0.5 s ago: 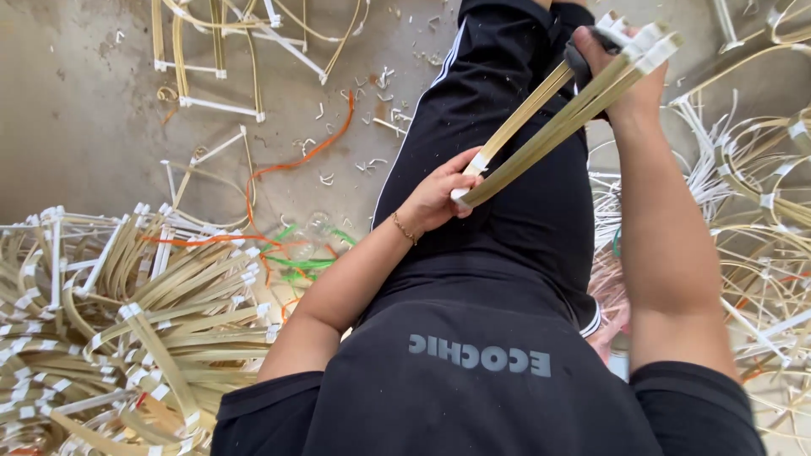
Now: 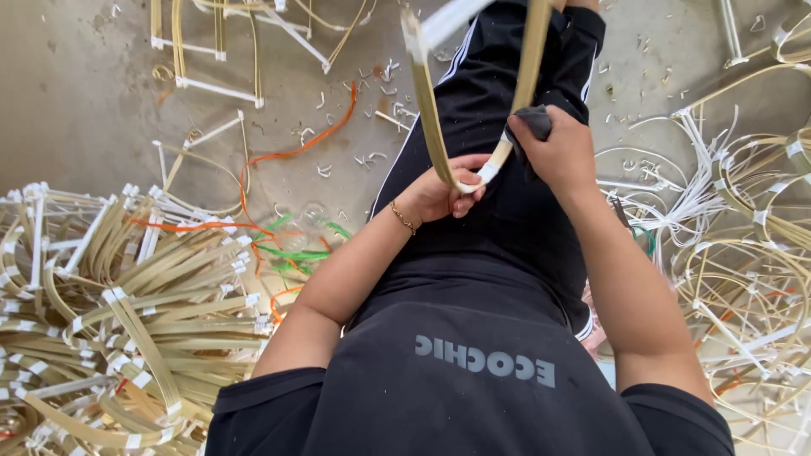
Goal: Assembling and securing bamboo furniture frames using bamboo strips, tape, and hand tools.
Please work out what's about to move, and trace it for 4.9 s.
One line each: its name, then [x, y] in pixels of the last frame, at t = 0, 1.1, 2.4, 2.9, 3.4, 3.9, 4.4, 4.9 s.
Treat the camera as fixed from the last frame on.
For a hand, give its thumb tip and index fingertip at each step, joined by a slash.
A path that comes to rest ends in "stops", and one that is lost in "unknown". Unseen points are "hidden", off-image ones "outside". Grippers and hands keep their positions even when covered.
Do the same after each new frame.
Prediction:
U-shaped bamboo frame bundle with white crossbars: [471, 89] [457, 167] hidden hidden hidden hidden hidden hidden
dark gray cloth: [531, 125] [495, 174] [600, 284] [600, 284] [600, 284] hidden hidden hidden
U-shaped bamboo frame pair with white crossbars: hidden hidden outside outside [534, 116] [535, 156] [541, 155] [572, 176]
left hand: [477, 174]/[497, 157] [477, 179]/[486, 172] [478, 132]/[472, 81] [485, 133]/[481, 85] [467, 75]/[501, 92] [449, 124]/[458, 149] [440, 198]/[451, 202] [460, 245]/[479, 244]
right hand: [513, 121]/[534, 124] [486, 158]/[497, 138] [712, 211]/[759, 211] [651, 209]/[680, 200] [495, 229]/[479, 208] [604, 164]/[625, 132] [603, 168]/[612, 135] [608, 170]/[614, 133]

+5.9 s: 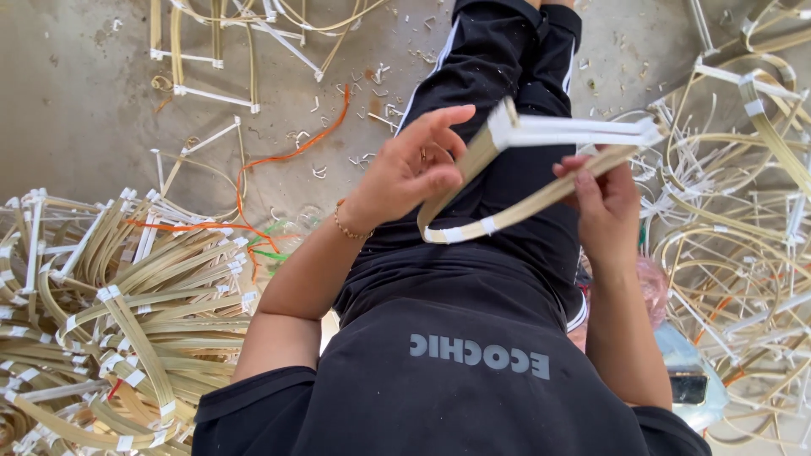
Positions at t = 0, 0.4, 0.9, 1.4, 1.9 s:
U-shaped bamboo frame pair with white crossbars: [532, 171] [525, 174] [521, 173] [500, 161] [487, 156]
left hand: [458, 178]/[465, 110] [424, 109]/[452, 94] [429, 105]/[446, 79] [462, 87]/[469, 72] outside
right hand: [582, 170]/[587, 147] [565, 237]/[607, 193] [538, 238]/[582, 187] [494, 256]/[507, 196] [476, 213]/[467, 178]

